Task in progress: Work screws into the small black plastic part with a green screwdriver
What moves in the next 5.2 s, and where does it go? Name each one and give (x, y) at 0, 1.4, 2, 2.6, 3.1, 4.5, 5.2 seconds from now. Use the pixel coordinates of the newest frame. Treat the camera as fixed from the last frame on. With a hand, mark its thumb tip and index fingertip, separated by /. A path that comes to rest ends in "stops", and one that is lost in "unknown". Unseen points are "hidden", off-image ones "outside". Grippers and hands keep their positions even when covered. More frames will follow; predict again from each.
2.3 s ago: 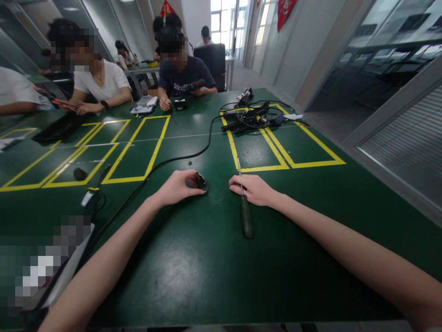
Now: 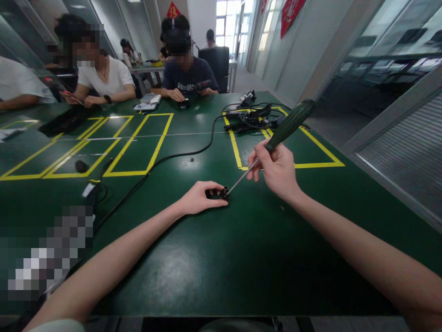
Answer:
green-handled screwdriver: (269, 148) (271, 144) (268, 146) (268, 149) (268, 149) (267, 166) (275, 150)
small black plastic part: (218, 194) (216, 185) (216, 181) stops
left hand: (228, 205)/(226, 197) (221, 191)/(221, 187) (217, 187)/(220, 181) stops
right hand: (255, 144)/(258, 151) (256, 143)/(257, 154) (248, 151)/(263, 150) (259, 137)/(269, 137) (280, 121)/(277, 136) (259, 143)/(275, 148) (288, 119)/(294, 133)

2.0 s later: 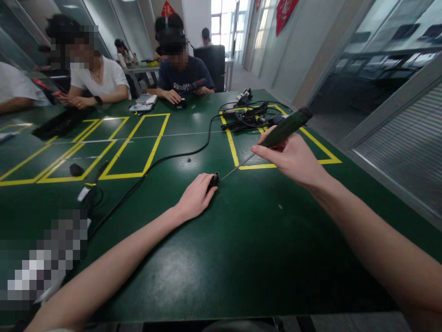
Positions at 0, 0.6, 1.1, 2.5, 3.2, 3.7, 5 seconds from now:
green-handled screwdriver: (264, 146) (264, 149) (264, 148) (264, 166) (271, 149) (268, 152) (265, 149)
right hand: (244, 151)/(259, 149) (254, 136)/(265, 136) (275, 120)/(273, 135) (255, 143)/(272, 147) (284, 117)/(290, 131) (277, 122)/(283, 135) (280, 138)/(285, 130)

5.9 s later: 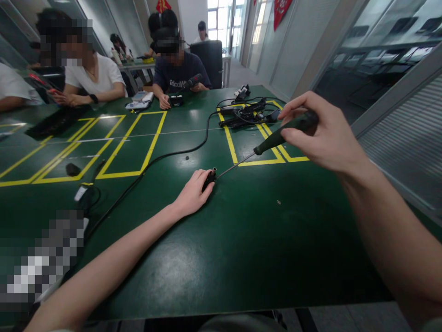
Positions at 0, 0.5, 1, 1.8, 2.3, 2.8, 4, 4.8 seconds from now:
right hand: (281, 132)/(279, 125) (275, 122)/(281, 127) (275, 128)/(278, 127) (275, 129)/(276, 123) (277, 119)/(283, 128) (271, 132)/(276, 120) (286, 128)/(292, 119) (270, 136)/(278, 126)

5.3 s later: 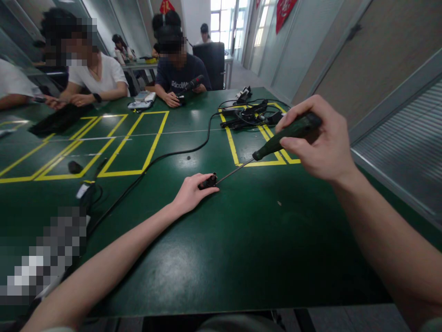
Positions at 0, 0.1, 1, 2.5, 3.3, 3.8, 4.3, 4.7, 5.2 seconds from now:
right hand: (279, 141)/(284, 129) (278, 140)/(283, 130) (284, 138)/(287, 133) (280, 140)/(278, 127) (275, 140)/(278, 131) (283, 123)/(284, 139) (280, 136)/(282, 132) (281, 138)/(281, 133) (278, 135)/(280, 133)

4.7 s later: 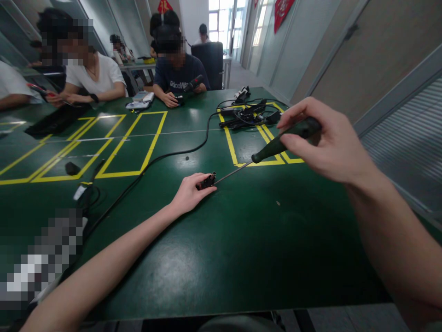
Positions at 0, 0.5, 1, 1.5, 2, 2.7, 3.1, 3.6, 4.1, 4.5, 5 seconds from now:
green-handled screwdriver: (264, 153) (263, 150) (265, 152) (262, 148) (263, 150) (279, 152) (279, 151) (276, 151) (271, 153) stops
left hand: (216, 188)/(215, 181) (216, 189)/(215, 181) (216, 188)/(215, 181) (216, 188)/(215, 181) (217, 188)/(215, 182) (215, 187)/(213, 179) (211, 194)/(211, 170) (213, 195)/(210, 172) (217, 193)/(212, 186) stops
right hand: (279, 138)/(279, 133) (276, 135)/(279, 132) (276, 128)/(282, 136) (273, 143)/(274, 123) (282, 144)/(277, 126) (288, 114)/(301, 122) (288, 115)/(301, 124) (286, 117)/(297, 126) (283, 122)/(293, 130) (283, 124)/(291, 129) (281, 126)/(289, 132)

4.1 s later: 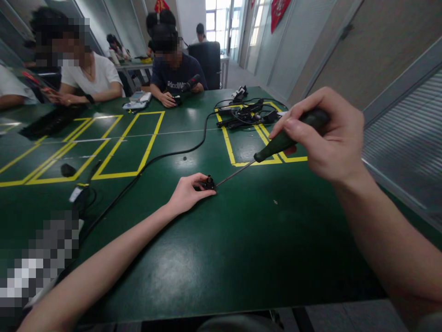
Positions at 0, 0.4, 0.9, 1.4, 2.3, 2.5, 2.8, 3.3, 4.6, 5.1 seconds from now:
right hand: (280, 121)/(290, 128) (280, 122)/(288, 127) (278, 124)/(286, 130) (278, 124)/(286, 132) (277, 126)/(285, 130) (276, 125)/(284, 130) (276, 130)/(284, 132) (279, 150)/(274, 141) (282, 140)/(280, 134) (282, 134)/(289, 135)

